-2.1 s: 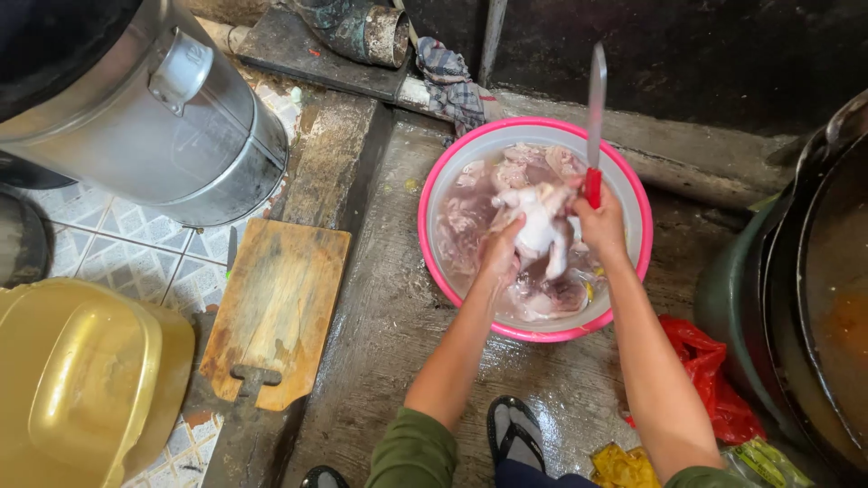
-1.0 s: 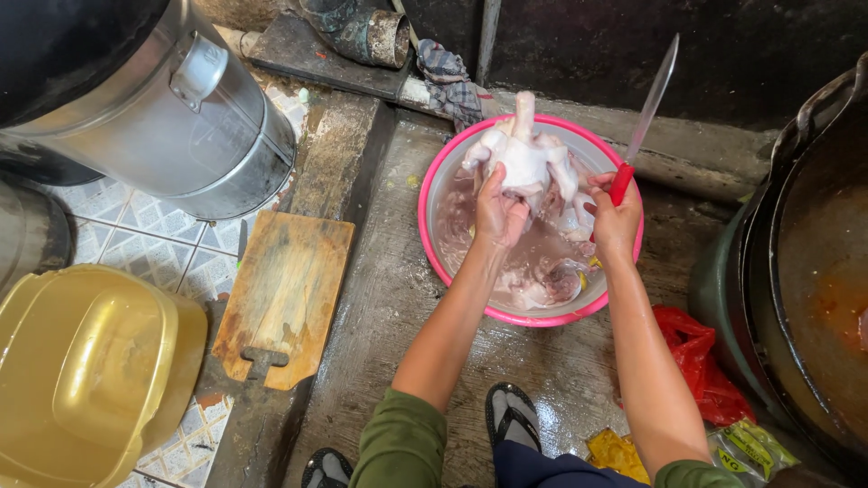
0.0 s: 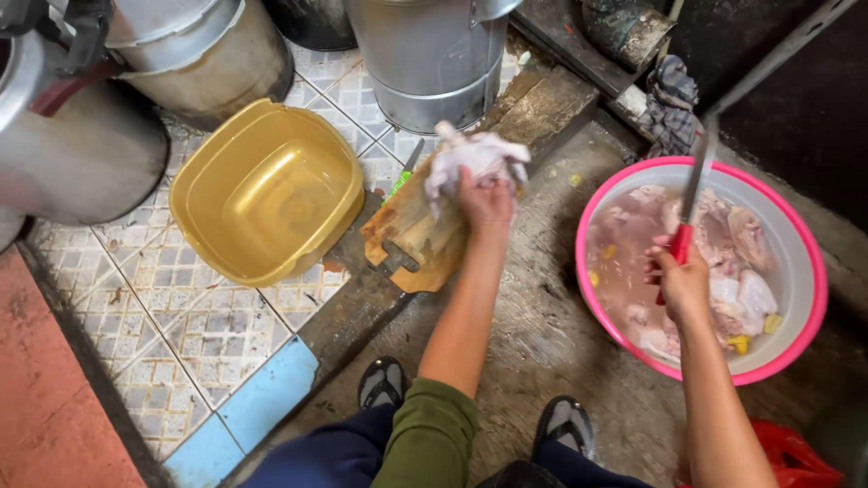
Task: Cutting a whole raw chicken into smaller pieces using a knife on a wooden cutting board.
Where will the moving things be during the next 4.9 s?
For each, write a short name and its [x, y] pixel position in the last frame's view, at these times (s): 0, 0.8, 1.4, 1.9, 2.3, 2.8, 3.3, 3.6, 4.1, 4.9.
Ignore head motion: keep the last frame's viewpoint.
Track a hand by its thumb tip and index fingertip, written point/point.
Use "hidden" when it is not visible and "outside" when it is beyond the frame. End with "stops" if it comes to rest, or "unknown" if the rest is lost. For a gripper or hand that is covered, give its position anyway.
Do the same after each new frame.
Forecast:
whole raw chicken: [475, 163] [446, 193] [444, 189] [452, 184] [453, 185] [450, 178] [445, 171] [453, 183] [447, 174] [448, 192]
red-handled knife: [693, 190] [496, 179] [459, 192] [456, 199] [455, 196] [451, 178] [438, 167] [452, 192] [456, 175] [476, 165]
left hand: [468, 164]/[459, 141] [438, 213]/[429, 205] [441, 208]/[427, 188] [439, 198]/[433, 196] [445, 197]/[438, 199] [444, 197]/[439, 201] [435, 187]/[432, 191] [443, 181]/[437, 183] [443, 190]/[437, 195] [444, 201]/[442, 206]
right hand: [654, 252]/[658, 240] [499, 216]/[503, 211] [467, 235]/[476, 235] [465, 234]/[477, 240] [462, 226]/[476, 233] [456, 203]/[470, 206] [440, 192]/[453, 201] [455, 221]/[467, 229] [459, 198]/[481, 197] [469, 170]/[481, 187]

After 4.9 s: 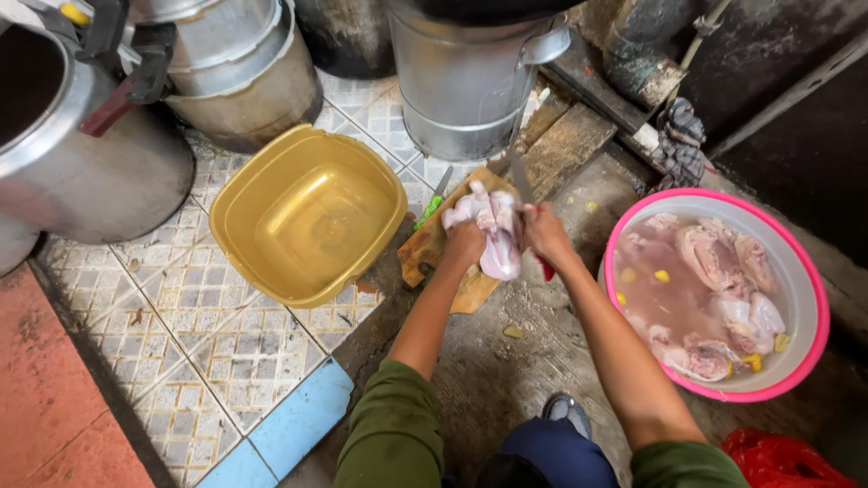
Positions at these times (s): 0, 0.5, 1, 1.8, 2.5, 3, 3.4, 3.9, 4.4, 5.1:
red-handled knife: [526, 201] [520, 254] [515, 246] [505, 216] [493, 195] [513, 202] [516, 250] [518, 246] [514, 237] [498, 203]
left hand: [481, 232]/[476, 236] [487, 218]/[478, 222] [485, 218]/[476, 223] [485, 220]/[476, 223] [490, 238]/[486, 238] [472, 227]/[466, 231] [484, 218]/[476, 225] [487, 215]/[479, 221] [487, 214]/[479, 219] [479, 228]/[476, 229]
right hand: [523, 206]/[528, 222] [524, 287]/[528, 286] [522, 281]/[527, 282] [520, 239]/[524, 240] [506, 219]/[511, 219] [505, 207]/[505, 224] [531, 297]/[525, 263] [529, 289]/[523, 256] [528, 275]/[516, 235] [510, 225]/[499, 202]

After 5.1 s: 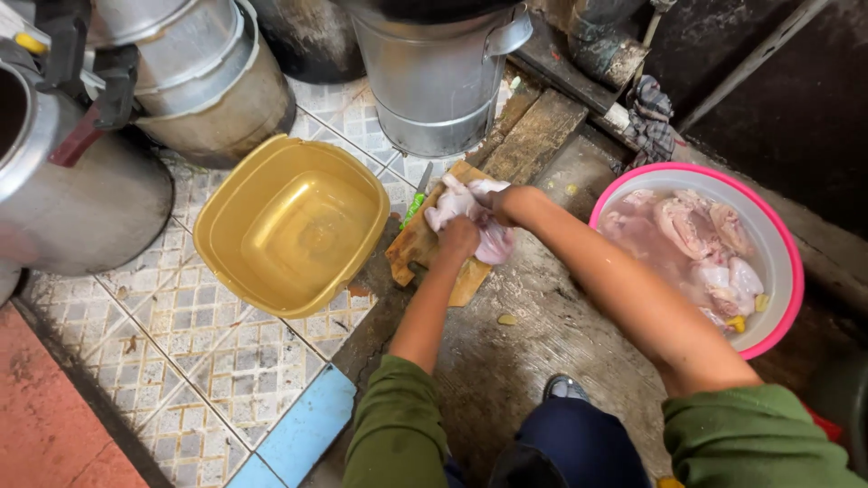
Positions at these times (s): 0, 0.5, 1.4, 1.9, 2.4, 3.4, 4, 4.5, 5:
red-handled knife: [486, 201] [483, 204] [497, 215] [498, 220] [483, 193] [504, 224] [510, 254] [513, 240] [509, 232]
left hand: [469, 227]/[467, 229] [471, 229]/[468, 231] [466, 229]/[458, 234] [473, 227]/[464, 232] [470, 198]/[463, 201] [460, 216]/[447, 209] stops
right hand: [499, 220]/[486, 200] [495, 221]/[487, 205] [510, 237]/[497, 206] [513, 240]/[507, 243] [507, 205]/[505, 207] [526, 244]/[501, 222] [509, 259]/[503, 230] [522, 264]/[525, 256] [526, 257]/[523, 258]

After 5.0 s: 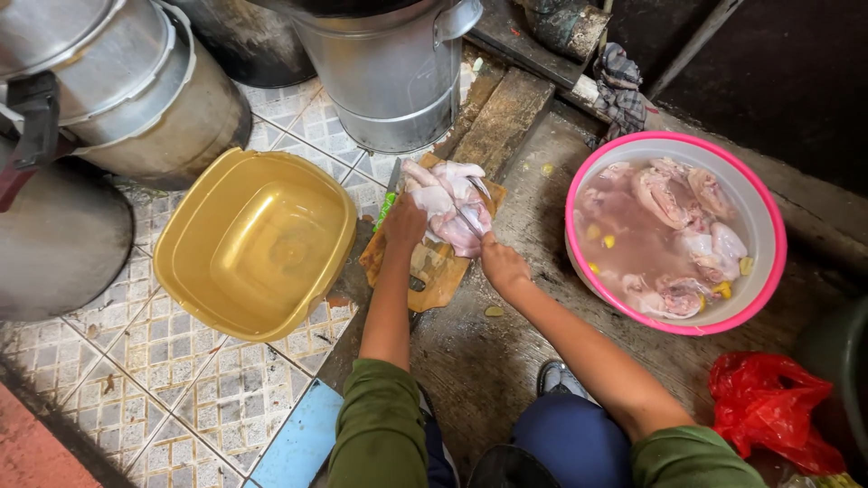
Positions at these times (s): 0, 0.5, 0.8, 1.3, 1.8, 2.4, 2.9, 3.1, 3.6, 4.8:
whole raw chicken: [448, 203] [444, 202] [444, 201] [442, 207] [440, 209] [438, 203] [433, 188] [433, 189] [440, 205] [431, 196]
red-handled knife: [472, 226] [470, 222] [480, 238] [485, 229] [458, 221] [459, 221] [452, 210] [452, 207] [467, 224] [448, 222]
left hand: [422, 210]/[409, 205] [415, 206]/[404, 205] [414, 207]/[402, 205] [413, 210]/[401, 209] [412, 214]/[397, 209] [433, 209]/[434, 202] [428, 198]/[431, 194] [427, 198]/[431, 193] [423, 213]/[414, 195] [409, 199]/[407, 202]
right hand: [492, 251]/[490, 252] [491, 242]/[490, 242] [478, 241]/[482, 246] [496, 260]/[499, 248] [483, 263]/[469, 235] [494, 256]/[470, 233] [470, 246]/[455, 217] [466, 246]/[453, 213] [494, 269]/[478, 235] [456, 244]/[452, 245]

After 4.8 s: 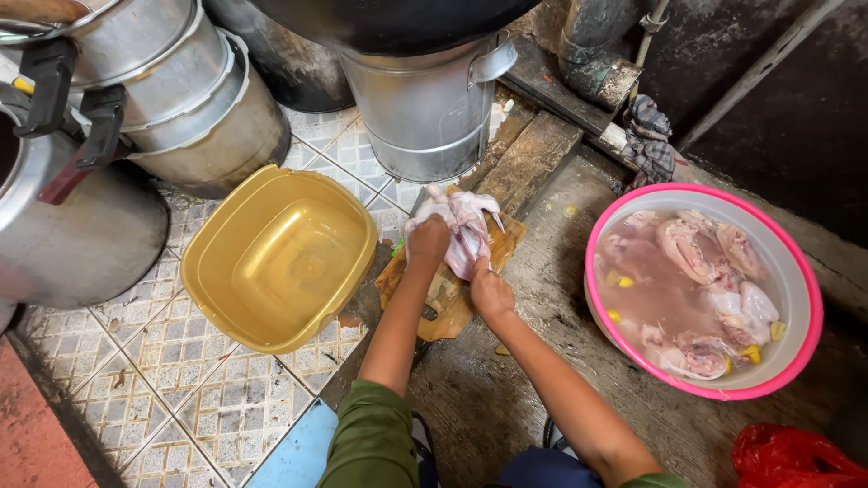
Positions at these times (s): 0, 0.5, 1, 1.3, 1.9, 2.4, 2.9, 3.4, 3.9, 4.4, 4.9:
red-handled knife: [475, 253] [468, 232] [481, 229] [471, 231] [467, 225] [496, 265] [500, 241] [493, 262] [479, 246] [474, 232] [481, 238]
left hand: [438, 227]/[435, 230] [449, 236]/[442, 234] [446, 241]/[449, 239] [445, 245]/[444, 238] [448, 257]/[447, 252] [441, 248]/[442, 244] [441, 245]/[446, 243] [448, 246]/[445, 242] [454, 244]/[452, 243] [456, 242]/[452, 237] [455, 245]/[449, 235]
right hand: [480, 276]/[476, 276] [474, 244]/[471, 243] [473, 233]/[476, 248] [468, 243]/[472, 254] [466, 237]/[475, 245] [508, 291]/[520, 297] [511, 254]/[519, 262] [514, 284]/[521, 288] [507, 262]/[463, 239] [479, 227]/[469, 220] [503, 256]/[468, 235]

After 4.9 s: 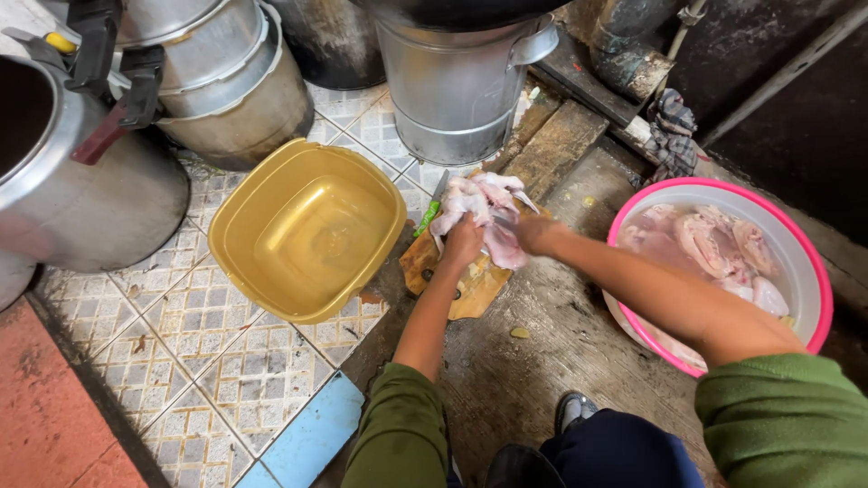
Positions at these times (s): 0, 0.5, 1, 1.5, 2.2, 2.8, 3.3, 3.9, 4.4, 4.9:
whole raw chicken: [484, 211] [482, 219] [499, 227] [497, 222] [496, 219] [499, 217] [499, 218] [498, 214] [496, 217] [489, 217]
red-handled knife: [507, 222] [527, 262] [532, 257] [533, 250] [549, 250] [536, 243] [537, 239] [531, 238] [521, 240] [523, 261]
left hand: [479, 228]/[473, 218] [460, 228]/[458, 225] [505, 232]/[494, 195] [495, 211]/[496, 213] [491, 209]/[497, 213] [499, 210]/[504, 210] [501, 211]/[502, 213] [496, 210]/[501, 211] [495, 212]/[499, 213] [490, 211]/[492, 212]
right hand: [528, 240]/[493, 218] [528, 268]/[532, 283] [558, 286]/[555, 268] [553, 269]/[555, 260] [554, 255]/[557, 266] [560, 259]/[570, 257] [564, 252]/[571, 257] [549, 257]/[564, 260] [543, 247]/[542, 241] [535, 292]/[551, 294]

